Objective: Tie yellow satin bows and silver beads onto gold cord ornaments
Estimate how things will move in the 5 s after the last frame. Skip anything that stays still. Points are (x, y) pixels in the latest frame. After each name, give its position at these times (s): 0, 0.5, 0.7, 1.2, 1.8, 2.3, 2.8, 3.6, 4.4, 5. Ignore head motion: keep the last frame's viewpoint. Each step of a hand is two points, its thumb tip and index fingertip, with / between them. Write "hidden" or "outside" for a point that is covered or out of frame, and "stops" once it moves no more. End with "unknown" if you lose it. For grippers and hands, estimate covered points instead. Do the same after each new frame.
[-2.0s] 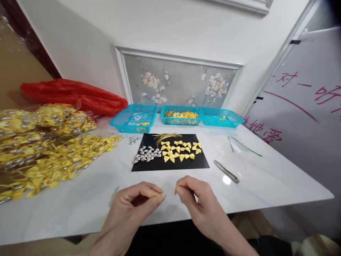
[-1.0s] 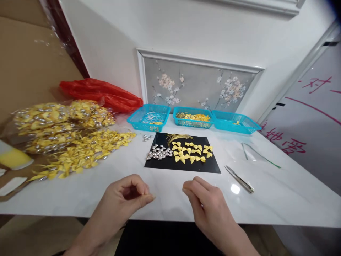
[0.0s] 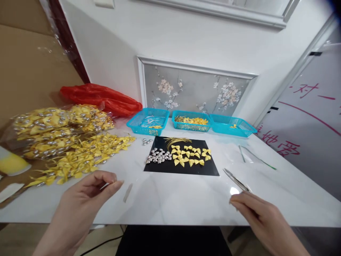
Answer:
yellow satin bow: (180, 162) (180, 162) (180, 162) (179, 158) (191, 171) (198, 189) (191, 198) (169, 189) (179, 188) (184, 197)
thin gold cord: (176, 193) hidden hidden hidden (241, 216) hidden hidden hidden hidden hidden
left hand: (124, 184)/(113, 184) (151, 198)/(138, 203) (159, 192)/(150, 196) (179, 160)/(177, 157) (172, 177)/(180, 172) (188, 188)/(184, 182) (191, 193)/(189, 200) (169, 196)/(169, 186) (178, 195)/(171, 194) (181, 196)/(178, 213)
right hand: (232, 201)/(230, 206) (279, 188)/(279, 186) (283, 187)/(282, 191) (285, 197)/(278, 200) (235, 180)/(224, 175) (202, 184)/(204, 198) (194, 189)/(197, 204) (195, 193)/(185, 196) (196, 191)/(183, 195) (192, 194)/(183, 199)

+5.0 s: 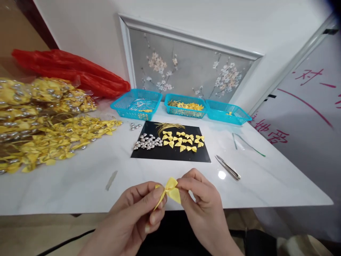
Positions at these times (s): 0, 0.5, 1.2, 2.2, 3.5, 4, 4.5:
yellow satin bow: (168, 191) (168, 193) (168, 195) (166, 195) (160, 189) (139, 175) (145, 184)
left hand: (165, 189)/(160, 207) (167, 186)/(163, 207) (167, 189)/(165, 208) (161, 180)/(168, 197) (168, 187)/(163, 201) (137, 174)/(136, 182) (142, 180)/(144, 188)
right hand: (178, 186)/(167, 192) (181, 188)/(166, 194) (177, 191)/(165, 198) (175, 191)/(166, 203) (174, 188)/(163, 194) unknown

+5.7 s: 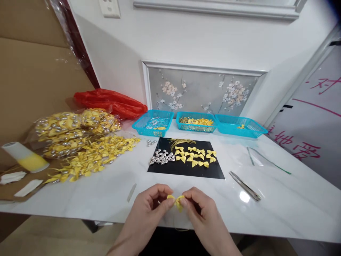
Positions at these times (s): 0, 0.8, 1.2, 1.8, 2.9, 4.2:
yellow satin bow: (176, 201) (182, 192) (181, 189) stops
silver bead: hidden hidden hidden (168, 193) (179, 204) (180, 197)
thin gold cord: (180, 228) (178, 222) (180, 221) (182, 215) hidden hidden
left hand: (176, 197)/(174, 196) (156, 161)/(154, 159) (155, 159)/(153, 160) (169, 192)/(167, 191) (179, 201)/(187, 200) (181, 199)/(182, 193)
right hand: (182, 197)/(180, 208) (189, 190)/(185, 199) (195, 187)/(186, 187) (190, 196)/(181, 201) (180, 203)/(176, 195) (190, 193)/(181, 199)

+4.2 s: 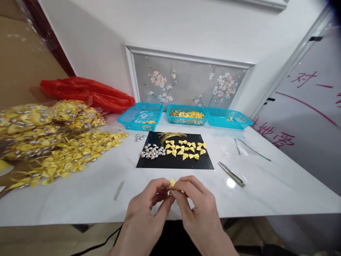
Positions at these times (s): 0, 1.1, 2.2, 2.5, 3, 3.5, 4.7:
silver bead: (169, 193) (162, 194) (175, 201) (178, 209) (181, 215) (181, 217) (170, 204)
thin gold cord: hidden (172, 213) (183, 198) (184, 198) (189, 199) (198, 189) hidden
left hand: (170, 194)/(171, 188) (166, 195)/(164, 190) (177, 203)/(177, 199) (178, 208)/(180, 207) (176, 214)/(182, 220) (177, 216)/(182, 224) (169, 207)/(172, 201)
right hand: (179, 188)/(169, 195) (196, 192)/(190, 200) (203, 194)/(197, 201) (203, 190)/(201, 198) (202, 173)/(203, 180) (222, 162)/(221, 164) (179, 199)/(171, 205)

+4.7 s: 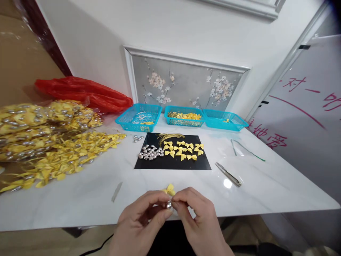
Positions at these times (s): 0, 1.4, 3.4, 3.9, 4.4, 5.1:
yellow satin bow: (169, 190) (167, 187) (169, 193) (168, 192) (169, 192) (171, 199)
silver bead: (169, 205) (173, 193) (168, 210) (167, 208) (167, 205) (169, 207)
thin gold cord: hidden (202, 179) (200, 220) hidden hidden hidden
left hand: (168, 207)/(171, 201) (162, 188)/(166, 189) (166, 197)/(163, 193) (166, 197)/(165, 193) (166, 198)/(165, 193) (160, 200)/(167, 205)
right hand: (178, 199)/(170, 206) (211, 169)/(206, 174) unknown

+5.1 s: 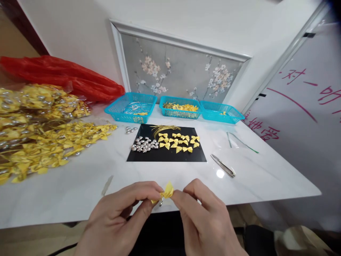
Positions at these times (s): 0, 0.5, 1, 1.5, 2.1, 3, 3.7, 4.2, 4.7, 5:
yellow satin bow: (164, 194) (162, 199) (162, 200) (161, 202) (159, 196) (170, 200) (166, 194) (163, 189) (165, 192) (167, 194)
silver bead: (161, 203) (161, 209) (160, 212) (159, 217) (160, 206) (168, 206) (167, 201) (162, 198) (164, 201) (165, 200)
thin gold cord: hidden hidden hidden hidden hidden (167, 188) (180, 166) (175, 183) hidden hidden
left hand: (151, 196)/(158, 201) (153, 201)/(152, 201) (155, 204)/(153, 200) (158, 207)/(154, 206) (155, 196)/(158, 197) (166, 195)/(169, 202) (166, 191)/(164, 200) (161, 188)/(162, 195) (166, 201)/(158, 178) (164, 196)/(159, 182)
right hand: (186, 202)/(169, 203) (182, 201)/(166, 204) (181, 202)/(163, 204) (176, 203)/(165, 214) (176, 199)/(168, 194) (157, 169)/(168, 173) (208, 124)/(210, 132) (187, 164)/(186, 168) (170, 193)/(174, 207) (174, 193)/(176, 207)

